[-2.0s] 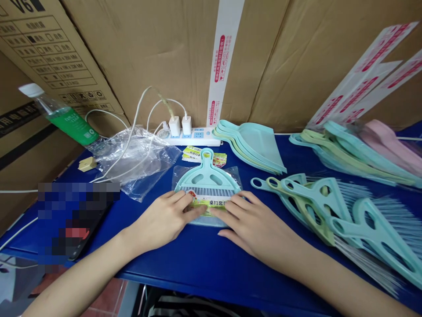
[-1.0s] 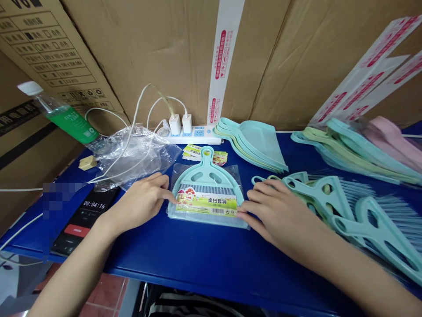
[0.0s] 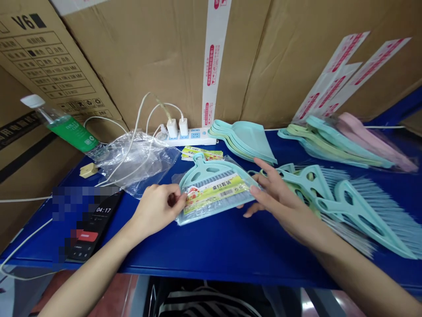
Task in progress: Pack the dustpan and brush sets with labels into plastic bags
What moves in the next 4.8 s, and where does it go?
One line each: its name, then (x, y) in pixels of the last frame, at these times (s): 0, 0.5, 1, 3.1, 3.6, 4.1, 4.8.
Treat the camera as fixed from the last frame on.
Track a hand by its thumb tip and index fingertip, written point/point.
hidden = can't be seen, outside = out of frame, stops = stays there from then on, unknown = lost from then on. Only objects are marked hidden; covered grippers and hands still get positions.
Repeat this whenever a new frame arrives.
bagged teal dustpan and brush set: (214, 187) (245, 200) (258, 197) hidden hidden hidden (406, 210)
teal hand brush: (356, 204) (356, 204) (356, 204) (338, 223) (313, 213) (299, 205) (290, 201)
pile of teal and green brushes: (313, 189) (313, 189) (313, 189) (286, 185) (267, 183) (262, 182) (272, 191)
left hand: (184, 194)/(175, 210) (210, 233)/(213, 243) (214, 256)/(241, 260) (338, 242)/(342, 216) (314, 233)/(316, 207) (299, 220)/(302, 202) (210, 190)/(200, 197)
right hand: (247, 183)/(242, 162) (246, 216)/(247, 186) (259, 224)/(251, 199) unknown

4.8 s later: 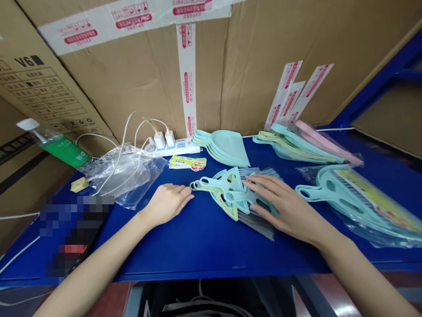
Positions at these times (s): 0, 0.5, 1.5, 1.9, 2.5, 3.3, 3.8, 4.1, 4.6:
teal dustpan: (228, 145) (228, 145) (230, 145) (207, 155) (157, 213) (189, 208) (199, 203) (197, 205) (181, 211)
teal hand brush: (258, 199) (258, 198) (274, 194) (287, 196) (207, 224) (223, 205) (236, 194) (235, 191) (234, 186)
left hand: (192, 194)/(184, 202) (189, 198)/(183, 206) (226, 152)/(224, 159) (203, 173)/(203, 178) (146, 246)/(156, 243) (192, 234)/(192, 237) (203, 228)/(201, 232) (198, 229)/(197, 234) (174, 239)/(179, 242)
right hand: (250, 202)/(236, 182) (257, 206)/(249, 198) (259, 200)/(254, 190) (270, 200)/(266, 189) (202, 234)/(190, 225) (210, 213)/(199, 202) (218, 197)/(208, 186) (220, 192)/(209, 183) (223, 192)/(211, 184)

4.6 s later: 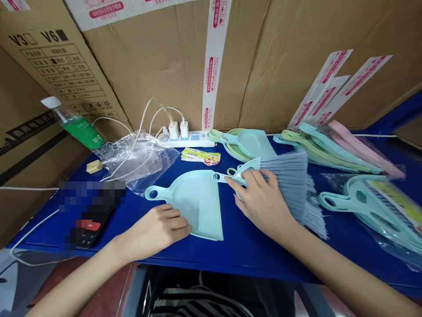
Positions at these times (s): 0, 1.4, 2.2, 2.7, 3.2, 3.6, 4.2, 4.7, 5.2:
teal dustpan: (193, 203) (212, 211) (212, 217) (214, 217) stops
teal hand brush: (258, 183) (246, 187) (213, 206) (210, 212) stops
left hand: (186, 229)/(189, 232) (185, 189)/(186, 191) (178, 182)/(179, 194) (182, 192)/(185, 200) (181, 196)/(190, 197) (181, 196)/(191, 195) (181, 196)/(191, 196) (180, 197)/(191, 197) (181, 198)/(188, 202)
right hand: (239, 189)/(226, 179) (226, 197)/(216, 183) (192, 214)/(180, 202) (214, 225)/(202, 192) (211, 232)/(197, 200) (211, 232)/(197, 201) (208, 241)/(196, 201) (210, 238)/(194, 200) (208, 236)/(193, 200)

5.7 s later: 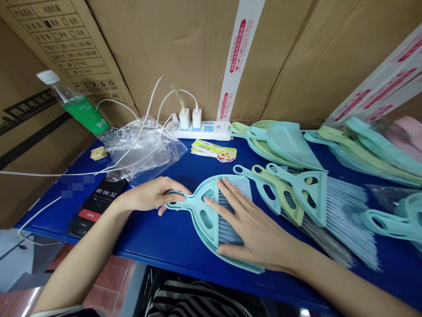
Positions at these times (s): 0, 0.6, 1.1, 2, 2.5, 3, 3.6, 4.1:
yellow-green paper label: (215, 151) (215, 151) (215, 151) (215, 151) (220, 151) (227, 159) (237, 187) (236, 201)
left hand: (187, 200)/(193, 204) (183, 196)/(180, 205) (181, 195)/(168, 206) (165, 177)/(165, 186) (169, 177)/(169, 184) stops
right hand: (215, 247)/(202, 199) (229, 224)/(220, 186) (237, 215)/(228, 186) (238, 155)/(226, 159) (233, 158)/(234, 164) (232, 168)/(231, 175) (247, 210)/(228, 210) (247, 229)/(224, 232)

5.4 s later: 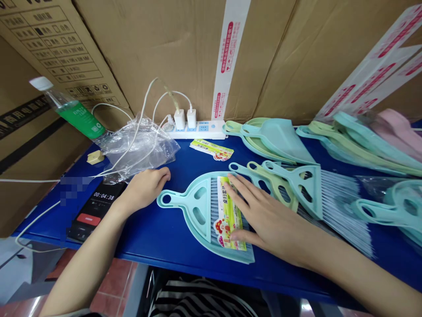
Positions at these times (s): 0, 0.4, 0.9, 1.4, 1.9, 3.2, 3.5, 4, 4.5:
teal dustpan: (216, 214) (216, 214) (212, 219) (219, 197) (226, 216) (238, 195) (235, 199) (231, 204) (230, 205)
teal hand brush: (211, 210) (211, 210) (207, 213) (212, 193) (220, 209) (233, 187) (230, 192) (226, 196) (226, 196)
yellow-green paper label: (229, 214) (229, 214) (226, 219) (232, 193) (245, 216) (257, 197) (254, 201) (248, 206) (248, 206)
clear plastic bag: (140, 151) (140, 151) (140, 151) (140, 151) (140, 151) (165, 172) (168, 175) (179, 183) (183, 186)
left hand: (166, 177)/(166, 185) (173, 175)/(174, 181) (184, 211)/(179, 206) (184, 198)/(183, 193) (192, 206)/(192, 197) (171, 175)/(166, 174) (167, 179)/(165, 185) (184, 182)/(183, 188) (154, 171)/(160, 173)
right hand: (226, 234)/(220, 184) (239, 192)/(233, 170) (243, 182)/(234, 176) unknown

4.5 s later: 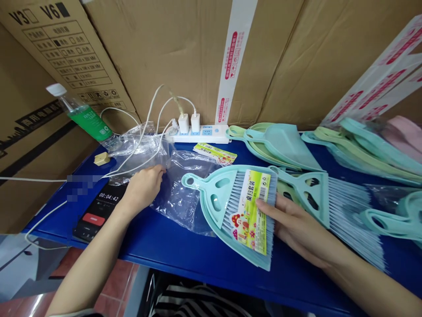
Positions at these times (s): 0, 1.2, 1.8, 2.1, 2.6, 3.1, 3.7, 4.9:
teal dustpan: (233, 210) (226, 213) (222, 213) (213, 208) (199, 204) (189, 198) stops
teal hand brush: (229, 201) (221, 205) (218, 206) (212, 203) (201, 199) (190, 195) stops
yellow-green paper label: (251, 212) (243, 219) (239, 219) (232, 213) (220, 209) (206, 203) stops
clear plastic bag: (186, 189) (188, 204) (189, 204) (191, 204) (195, 206) (195, 206) (198, 207) (198, 209)
left hand: (158, 174)/(164, 176) (175, 184)/(173, 189) (175, 183)/(170, 192) (170, 181)/(166, 189) (159, 178)/(157, 186) (148, 173)/(147, 181) (151, 172)/(154, 172) (151, 172)/(154, 173)
right hand: (252, 195)/(241, 189) (249, 201)/(232, 195) (251, 203)/(232, 183) (253, 204)/(240, 185) (256, 203)/(238, 184) (252, 210)/(232, 188) (232, 218)/(217, 197) (250, 211)/(229, 208)

